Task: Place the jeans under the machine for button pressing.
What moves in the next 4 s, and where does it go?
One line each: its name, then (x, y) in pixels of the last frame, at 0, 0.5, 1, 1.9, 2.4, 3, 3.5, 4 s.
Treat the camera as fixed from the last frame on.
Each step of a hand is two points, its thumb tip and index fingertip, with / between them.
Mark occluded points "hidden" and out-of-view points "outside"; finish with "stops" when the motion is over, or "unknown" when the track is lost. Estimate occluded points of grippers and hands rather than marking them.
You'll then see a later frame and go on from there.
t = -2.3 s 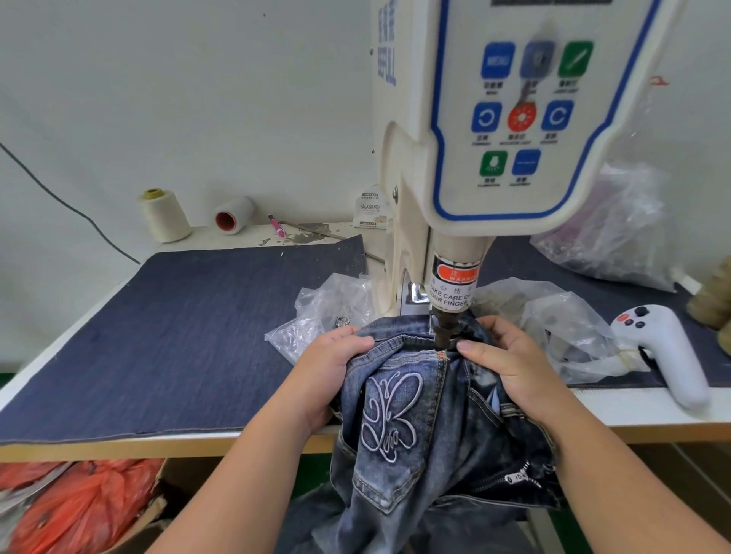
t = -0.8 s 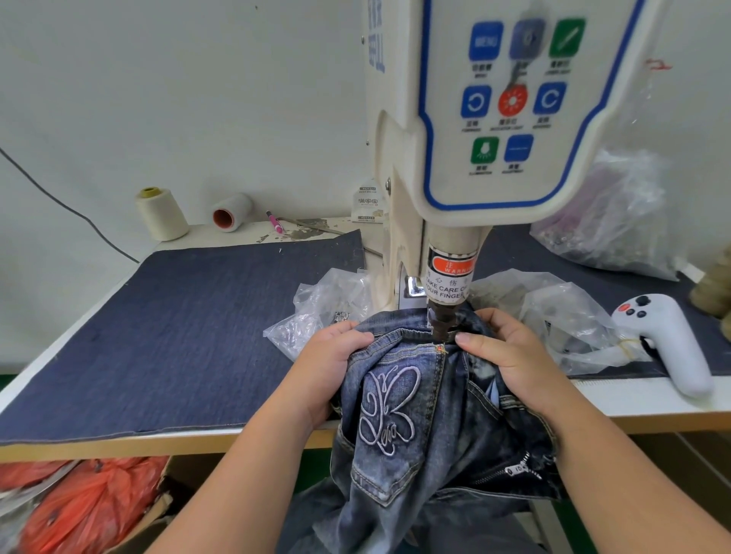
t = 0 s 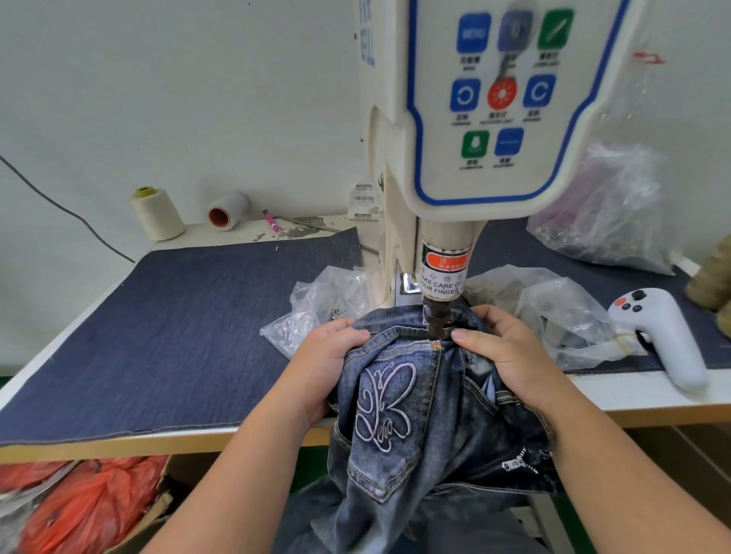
blue jeans with butterfly embroidery: (425, 434) (425, 433) (425, 434) (425, 466) outside outside outside outside
left hand: (369, 338)/(384, 333) (369, 339)/(382, 333) (370, 340)/(382, 335) (366, 362)/(380, 358) (319, 460)/(347, 451) (230, 422)/(240, 382) outside outside
right hand: (450, 335)/(454, 322) (450, 334)/(453, 322) (450, 334)/(454, 324) (466, 375)/(458, 351) (475, 523)/(474, 495) outside outside outside

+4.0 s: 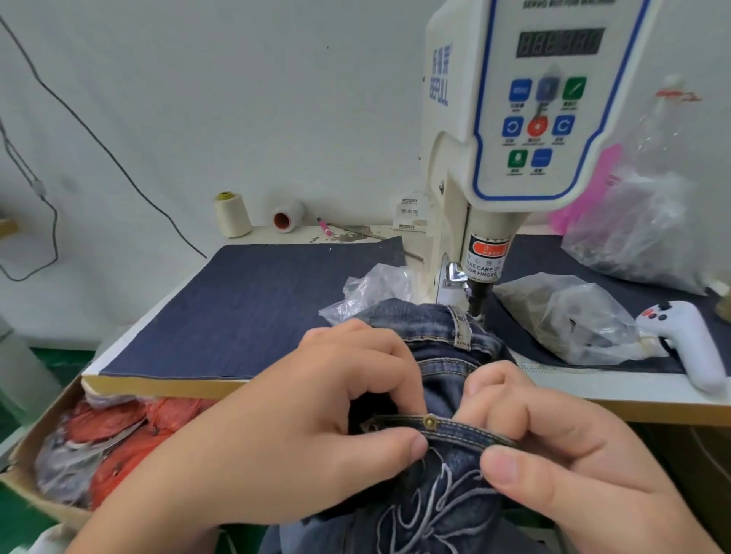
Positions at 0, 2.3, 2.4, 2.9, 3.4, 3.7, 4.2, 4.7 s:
blue jeans with butterfly embroidery: (434, 457) (309, 402) (328, 400) (378, 409) (407, 399) (403, 398) (333, 419) (284, 381)
left hand: (435, 439)/(421, 446) (221, 387)/(200, 306) (290, 446)/(279, 336) unknown
right hand: (491, 454)/(503, 468) (392, 332)/(417, 318) (406, 321)/(424, 320) (397, 367)/(398, 343) (425, 400)/(416, 327) (454, 395)/(393, 304) (362, 359)/(373, 323) (219, 486)/(267, 315)

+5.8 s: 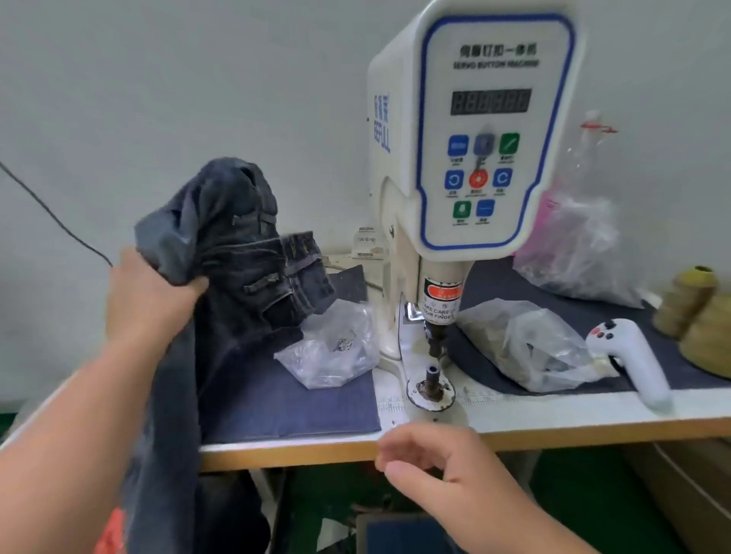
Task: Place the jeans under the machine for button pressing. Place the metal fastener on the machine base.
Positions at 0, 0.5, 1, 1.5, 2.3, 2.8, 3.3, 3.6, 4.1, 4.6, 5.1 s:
blue jeans with butterfly embroidery: (211, 303) (221, 342) stops
small silver metal fastener: hidden hidden hidden hidden hidden hidden hidden (402, 356) (427, 367) (433, 370) (433, 370)
left hand: (205, 271)/(152, 262) (322, 344)/(329, 342) (341, 350)/(350, 352) (336, 352)/(350, 350) (333, 352)/(344, 357) (336, 345)/(340, 355) (347, 333)/(345, 344) (394, 353)/(396, 365) (424, 360)/(424, 373) (416, 358)/(416, 366) (332, 345)/(332, 344)
right hand: (378, 464)/(359, 449) (533, 350)/(519, 361) (520, 346)/(519, 358) (520, 350)/(521, 361) (521, 350)/(522, 362) (522, 349)/(522, 359) (523, 351)/(525, 363) (522, 350)/(522, 363) (523, 351)/(523, 364) (526, 351)/(526, 368) (523, 354)/(525, 362)

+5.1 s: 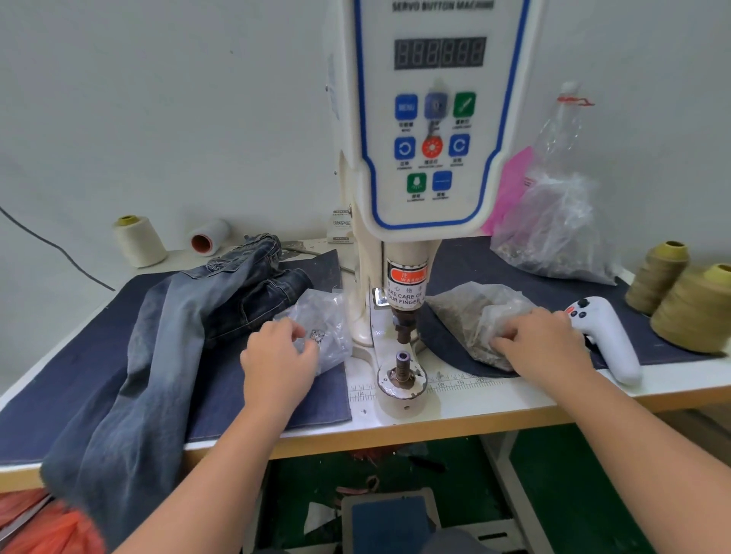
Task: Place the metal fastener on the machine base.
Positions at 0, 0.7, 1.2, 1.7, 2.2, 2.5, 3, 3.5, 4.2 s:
small metal rivet cap: hidden hidden hidden (418, 350) (414, 341) (413, 338) (417, 343) (405, 345) (404, 341)
left hand: (301, 334)/(301, 333) (306, 341)/(307, 345) stops
right hand: (497, 335)/(499, 343) (510, 345)/(511, 351) (521, 331)/(509, 341) (417, 354)/(415, 354) (412, 348)/(411, 344) (414, 341)/(411, 335) (418, 349)/(411, 343) (409, 350)/(405, 341) (416, 358)/(413, 325)

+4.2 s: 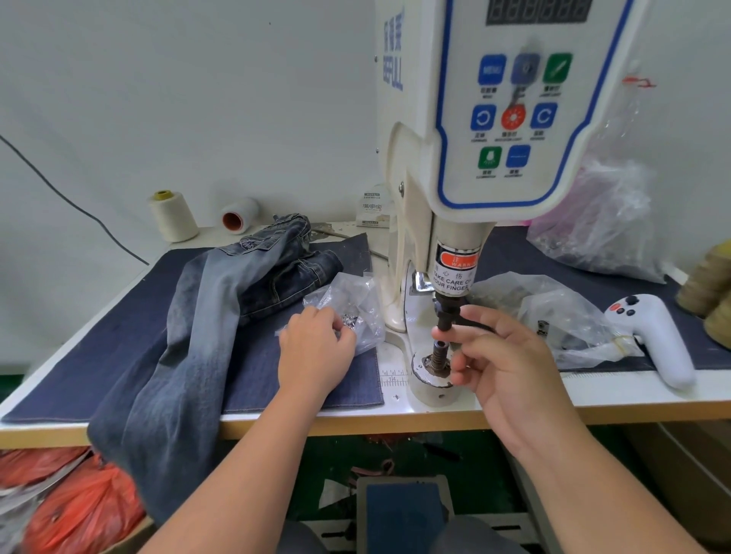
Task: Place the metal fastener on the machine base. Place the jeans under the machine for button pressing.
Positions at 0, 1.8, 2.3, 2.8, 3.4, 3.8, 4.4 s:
blue jeans with butterfly embroidery: (216, 313) hidden hidden (439, 486) (387, 464) (373, 483) (382, 552)
right hand: (454, 346)/(453, 312) (378, 383)/(362, 382) unknown

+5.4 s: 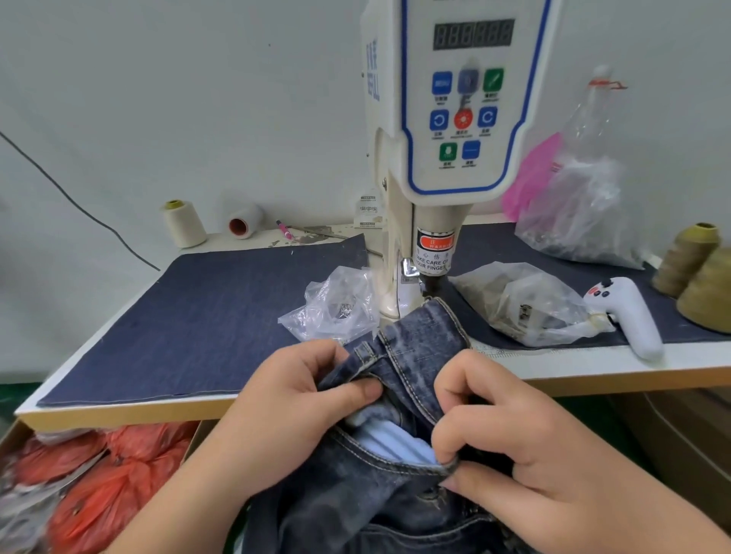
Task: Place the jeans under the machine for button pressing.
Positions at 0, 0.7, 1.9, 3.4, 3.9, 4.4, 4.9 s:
blue jeans with butterfly embroidery: (383, 457) (427, 464) (435, 432) hidden hidden (407, 431) (419, 407)
left hand: (387, 394)/(364, 391) (420, 427)/(413, 427) (432, 404)/(437, 345) unknown
right hand: (436, 467)/(451, 468) (459, 465)/(480, 464) (476, 449)/(475, 447) unknown

